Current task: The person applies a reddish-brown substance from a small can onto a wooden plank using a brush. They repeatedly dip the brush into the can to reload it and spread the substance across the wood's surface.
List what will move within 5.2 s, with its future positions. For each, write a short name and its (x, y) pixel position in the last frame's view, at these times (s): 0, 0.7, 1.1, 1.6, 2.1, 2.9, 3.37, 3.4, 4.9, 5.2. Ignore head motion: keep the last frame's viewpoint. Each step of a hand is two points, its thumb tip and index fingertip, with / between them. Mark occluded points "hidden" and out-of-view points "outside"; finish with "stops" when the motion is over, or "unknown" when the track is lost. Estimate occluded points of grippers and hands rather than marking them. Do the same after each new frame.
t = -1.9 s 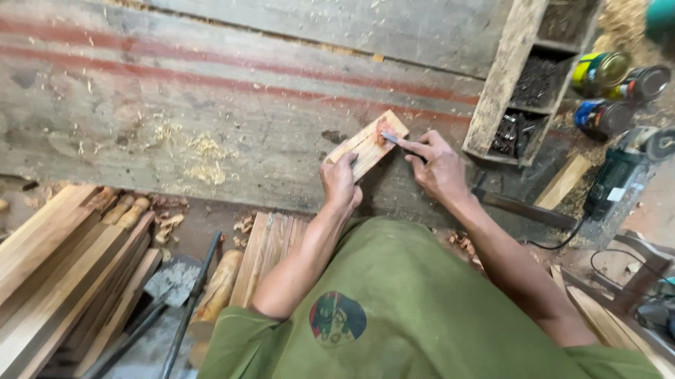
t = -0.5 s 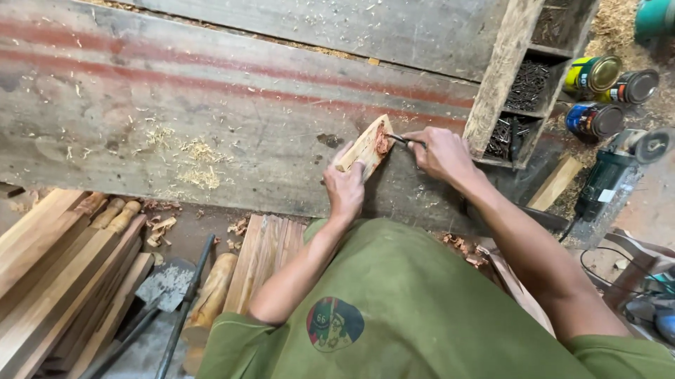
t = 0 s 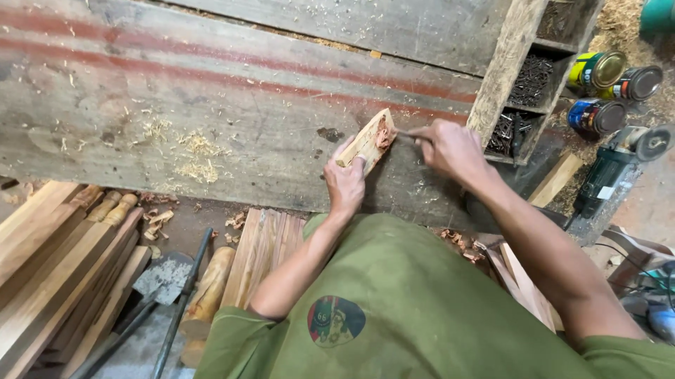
slim metal tool with dark blue handle: (413, 136) (408, 148) (413, 156) (416, 147) (407, 158) (409, 145) (412, 136) (407, 138) (406, 144) (411, 137)
left hand: (363, 164)/(358, 137) (364, 161)/(358, 135) (362, 150)/(349, 133) (360, 147)/(348, 134) (365, 148)/(352, 133) (359, 148)/(346, 135) (361, 149)/(348, 134) (362, 149)/(348, 133) (367, 162)/(359, 137) (363, 157)/(355, 135)
right hand: (420, 144)/(419, 146) (411, 154)/(402, 147) (415, 162)/(409, 147) (413, 154)/(407, 140) (406, 165)/(400, 149) (413, 154)/(404, 149) (413, 148)/(406, 141) (409, 146)/(402, 140) (405, 155)/(407, 147) (410, 145)/(402, 139)

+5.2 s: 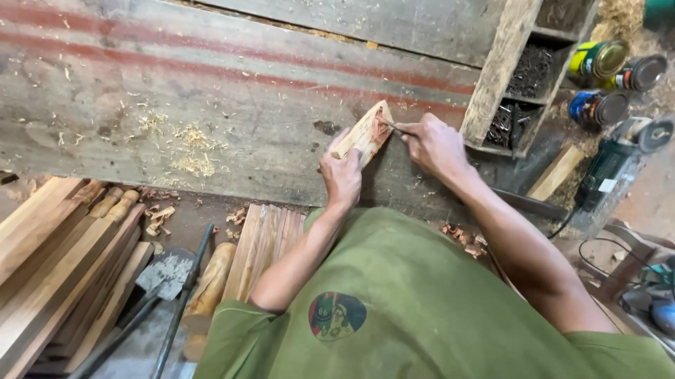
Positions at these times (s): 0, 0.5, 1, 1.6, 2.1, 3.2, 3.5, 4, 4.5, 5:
slim metal tool with dark blue handle: (406, 132) (413, 131) (416, 130) (409, 143) (415, 135) (421, 145) (405, 147) (413, 135) (404, 146) (408, 136)
left hand: (357, 151)/(350, 129) (362, 163)/(359, 137) (361, 163)/(359, 137) (364, 164)/(363, 137) (361, 162)/(360, 136) (359, 148)/(346, 132) stops
right hand: (405, 140)/(397, 133) (414, 136)/(406, 130) (421, 136)/(414, 129) (409, 150)/(400, 140) (415, 140)/(407, 130) (413, 149)/(409, 132) (403, 157)/(401, 145) (412, 146)/(407, 134) (404, 157)/(398, 147) (406, 147)/(399, 140)

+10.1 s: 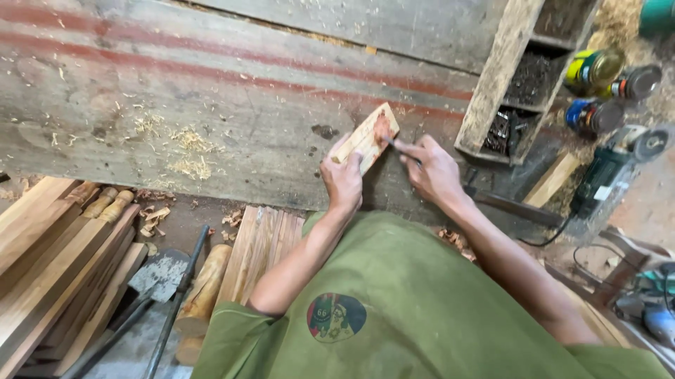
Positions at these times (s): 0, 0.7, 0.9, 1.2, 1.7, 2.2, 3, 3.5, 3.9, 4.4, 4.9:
slim metal tool with dark blue handle: (403, 149) (402, 148) (401, 159) (404, 138) (404, 144) (407, 130) (410, 138) (402, 146) (398, 165) (422, 133) (400, 146)
right hand: (402, 158)/(401, 153) (398, 149)/(390, 136) (399, 158)/(388, 148) (401, 145)/(400, 131) (405, 156)/(399, 148) (408, 144)/(402, 132) (408, 147)/(400, 136) (400, 149)/(395, 135) (397, 160)/(388, 148) (416, 140)/(415, 128) (397, 157)/(393, 144)

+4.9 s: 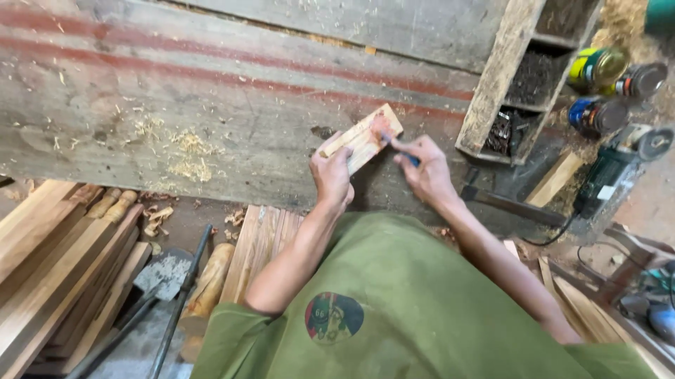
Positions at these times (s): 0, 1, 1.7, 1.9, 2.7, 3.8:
short wooden plank with reddish knot: (362, 140) (364, 137) (377, 165) (377, 159) (389, 172) (393, 183)
slim metal tool with dark blue handle: (400, 148) (410, 145) (423, 195) (419, 208) (438, 236) (437, 219)
left hand: (355, 149)/(342, 131) (341, 144)/(335, 143) (344, 184)/(338, 172) (338, 184)/(332, 171) (344, 192)/(343, 175) (354, 200)/(348, 188)
right hand: (397, 159)/(393, 146) (400, 151)/(405, 143) (423, 200)/(425, 189) (424, 211)/(424, 201) (448, 224)/(441, 218) (421, 218)/(436, 214)

